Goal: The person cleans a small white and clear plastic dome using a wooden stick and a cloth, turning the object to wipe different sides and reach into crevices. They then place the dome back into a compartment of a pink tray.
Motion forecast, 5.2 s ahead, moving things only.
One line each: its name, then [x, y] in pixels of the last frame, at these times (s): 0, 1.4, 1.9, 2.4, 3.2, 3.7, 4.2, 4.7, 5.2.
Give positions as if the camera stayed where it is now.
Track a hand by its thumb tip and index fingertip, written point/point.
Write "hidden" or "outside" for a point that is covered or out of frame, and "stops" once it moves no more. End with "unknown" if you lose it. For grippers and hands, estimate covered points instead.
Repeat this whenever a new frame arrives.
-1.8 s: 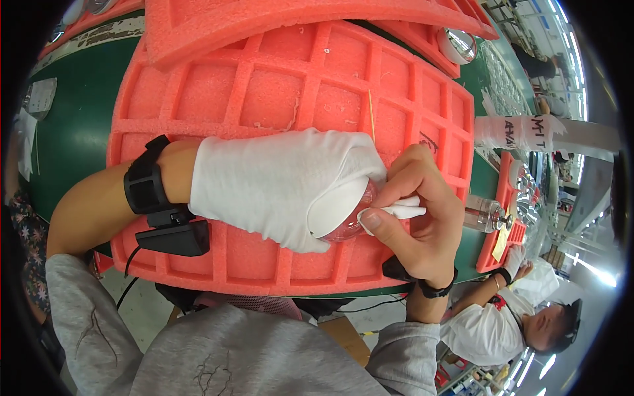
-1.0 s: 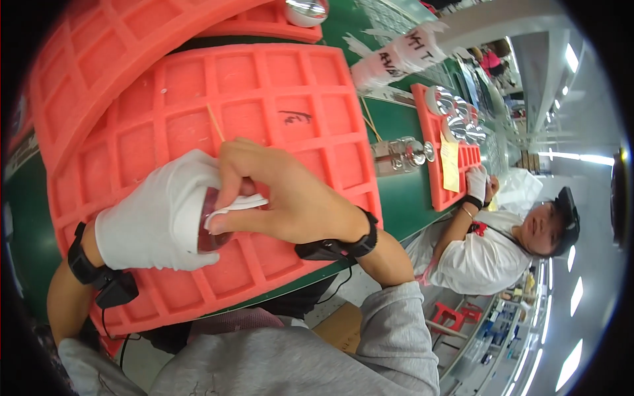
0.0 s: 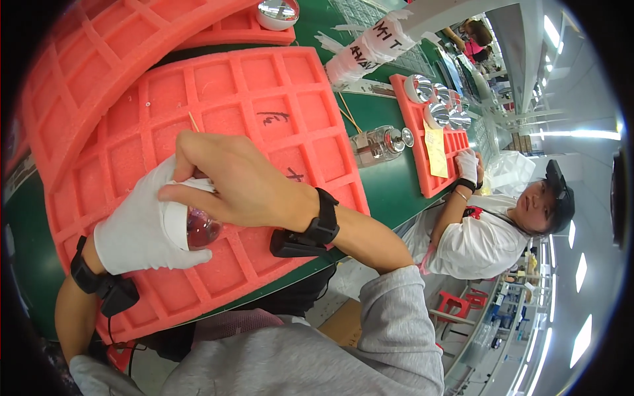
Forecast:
white and clear plastic dome: [193, 223] [205, 215] [208, 213] [209, 216] [211, 217] [211, 221] [203, 222] [205, 218] [209, 220]
small white cloth: [197, 185] [411, 152] [431, 143] [413, 154] [231, 200] [236, 216] [236, 204] [227, 221] [229, 145]
left hand: [210, 256]/[215, 199] [213, 250]/[222, 193] [213, 250]/[224, 189] [214, 253]/[223, 194] [220, 249]/[231, 186] [220, 251]/[243, 191] [216, 242]/[217, 138] [217, 247]/[221, 144] [217, 256]/[228, 163]
right hand: [174, 209]/[195, 185] [407, 149]/[407, 137] [422, 141]/[423, 126] [405, 151]/[403, 133] [227, 222]/[214, 206] [221, 232]/[221, 213] [219, 221]/[233, 209] [219, 215]/[235, 205] [232, 146]/[212, 126]

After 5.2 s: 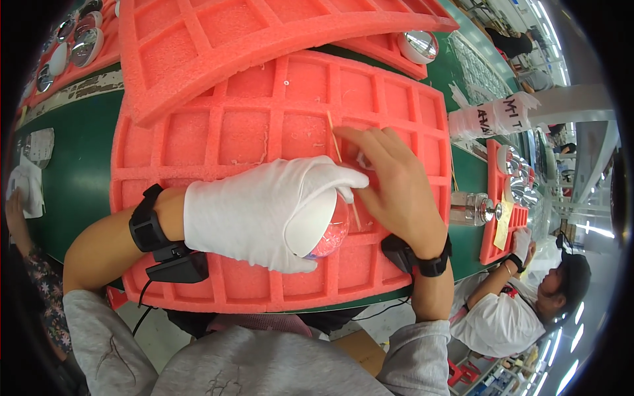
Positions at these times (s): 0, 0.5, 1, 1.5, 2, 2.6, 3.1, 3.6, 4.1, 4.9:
thin wooden stick: [341, 161] [459, 190] [408, 175] [408, 176] [408, 179] [411, 187] [405, 207] [362, 213] [345, 235] [340, 231]
left hand: [308, 260]/[359, 177] [308, 262]/[350, 199] [308, 258]/[339, 212] [306, 256]/[337, 214] [304, 260]/[341, 210] [304, 264]/[343, 209] [302, 264]/[344, 208] [304, 262]/[340, 205] [305, 259]/[339, 212] [308, 255]/[342, 213]
right hand: [359, 160]/[349, 134] [452, 176]/[427, 184] [417, 166]/[383, 207] [414, 166]/[384, 207] [412, 166]/[385, 207] [411, 170]/[385, 209] [407, 185]/[376, 209] [380, 213]/[361, 197] [364, 228]/[354, 221] [358, 230]/[354, 225]

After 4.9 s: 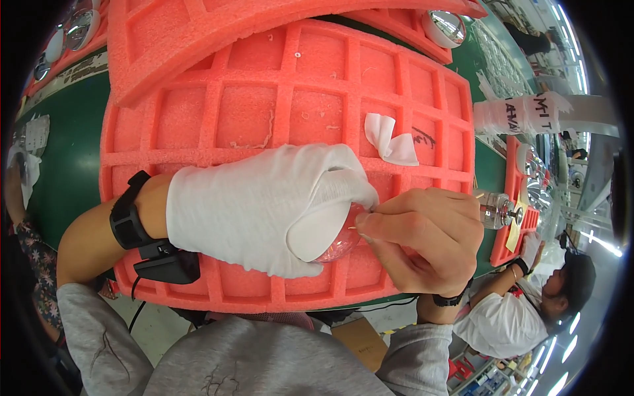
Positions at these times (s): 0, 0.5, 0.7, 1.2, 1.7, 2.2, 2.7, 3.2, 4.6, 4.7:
thin wooden stick: [354, 229] [417, 223] [422, 212] [418, 216] [419, 215] [415, 226] [424, 215] [423, 218] [425, 222] [422, 224]
right hand: [374, 228]/[371, 224] [365, 236]/[368, 237] [364, 227]/[371, 232] [368, 226]/[373, 231] [368, 230]/[370, 236] [369, 232]/[376, 239] [378, 237]/[378, 220] [376, 224]/[378, 230] stops

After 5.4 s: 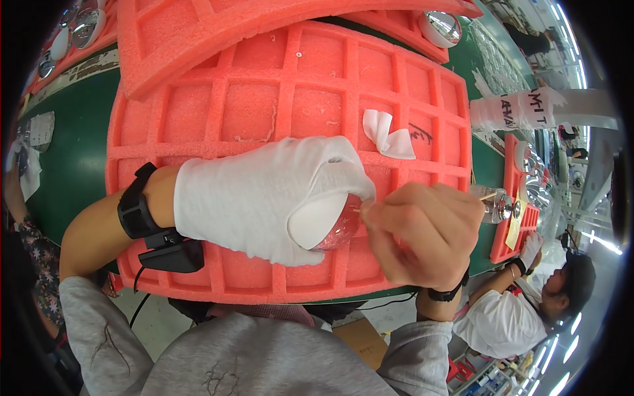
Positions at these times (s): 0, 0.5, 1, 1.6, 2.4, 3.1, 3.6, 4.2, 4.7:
white and clear plastic dome: [324, 221] [325, 220] [327, 219] [328, 219] [335, 218] [335, 221] [333, 222] [335, 222] [339, 219]
thin wooden stick: [425, 203] [418, 221] [426, 204] [420, 218] [423, 217] [357, 207] [409, 214] [354, 211] [353, 215]
right hand: [372, 219]/[373, 224] [373, 216]/[379, 222] [377, 216]/[378, 216] [374, 219]/[374, 224] [378, 216]/[380, 219] [380, 215]/[379, 213] [374, 221]/[372, 219] [375, 215]/[374, 215] [376, 221]/[375, 223]

